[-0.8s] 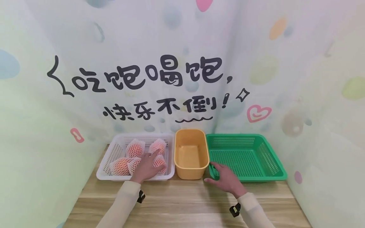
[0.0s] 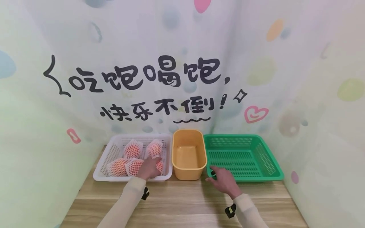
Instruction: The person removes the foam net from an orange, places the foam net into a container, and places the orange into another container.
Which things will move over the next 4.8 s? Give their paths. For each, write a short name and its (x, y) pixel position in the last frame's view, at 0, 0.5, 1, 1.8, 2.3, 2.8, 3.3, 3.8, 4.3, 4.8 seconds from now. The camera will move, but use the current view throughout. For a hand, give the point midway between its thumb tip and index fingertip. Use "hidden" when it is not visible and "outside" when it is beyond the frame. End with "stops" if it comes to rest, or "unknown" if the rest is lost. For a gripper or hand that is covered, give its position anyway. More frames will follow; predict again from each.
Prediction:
orange: (159, 166) (159, 166) (158, 163) (156, 159) (165, 169) (182, 185) (188, 190) (189, 190) (189, 194) (190, 195)
white foam net: (159, 166) (159, 166) (158, 163) (157, 160) (165, 168) (183, 184) (188, 190) (189, 190) (189, 193) (190, 194)
left hand: (160, 166) (160, 166) (159, 161) (157, 158) (165, 168) (181, 184) (186, 190) (185, 185) (187, 188) (186, 191)
right hand: (207, 173) (207, 173) (207, 172) (207, 171) (209, 171) (191, 179) (189, 182) (189, 187) (188, 190) (189, 190)

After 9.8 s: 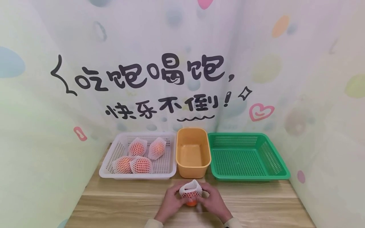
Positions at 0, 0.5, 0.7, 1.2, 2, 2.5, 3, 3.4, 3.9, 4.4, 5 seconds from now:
orange: (191, 197) (191, 198) (191, 197) (192, 197) (192, 196) (192, 196) (191, 196) (192, 196) (192, 197) (198, 191) (211, 174)
white foam net: (190, 189) (191, 186) (189, 182) (185, 179) (189, 151) (194, 152) (196, 158) (193, 162) stops
left hand: (191, 190) (190, 189) (188, 186) (184, 180) (183, 152) (187, 151) (187, 158) (190, 155) (188, 152) (188, 154) (193, 165)
right hand: (193, 191) (193, 190) (192, 189) (189, 193) (189, 193) (188, 193) (188, 193) (188, 194) (189, 194) (195, 188) (209, 171)

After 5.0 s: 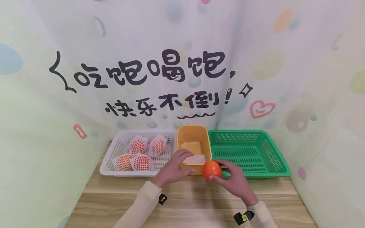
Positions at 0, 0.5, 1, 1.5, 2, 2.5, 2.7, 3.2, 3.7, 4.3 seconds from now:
orange: (212, 171) (224, 155) (229, 144) (228, 142) (223, 143) (218, 145) stops
left hand: (194, 163) (209, 175) (222, 176) stops
right hand: (210, 169) (223, 152) (228, 142) (227, 138) (222, 140) (216, 143) (216, 143) (216, 144) (217, 141) (220, 139)

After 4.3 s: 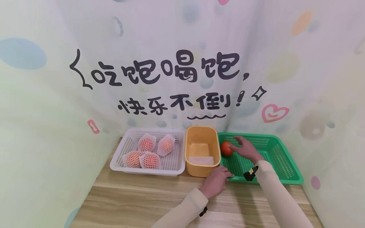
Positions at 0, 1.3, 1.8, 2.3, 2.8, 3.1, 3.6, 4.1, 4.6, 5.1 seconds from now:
left hand: (230, 178) (229, 173) (210, 158) (191, 144) (178, 139) (173, 138) (169, 144) (167, 144) (170, 144) (173, 143)
right hand: (230, 142) (225, 169) (222, 175) stops

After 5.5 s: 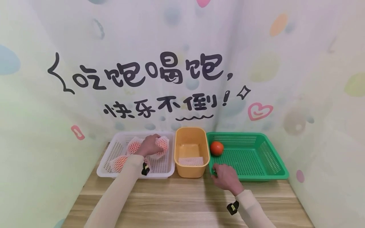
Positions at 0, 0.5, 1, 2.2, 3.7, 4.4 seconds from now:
orange: (160, 146) (163, 144) (168, 148) (184, 178) (188, 192) (189, 194)
white foam net: (160, 146) (164, 144) (168, 148) (183, 178) (188, 192) (188, 193)
left hand: (162, 144) (163, 142) (168, 147) (182, 176) (188, 188) (188, 189)
right hand: (212, 174) (212, 174) (212, 174) (199, 178) (190, 187) (193, 187)

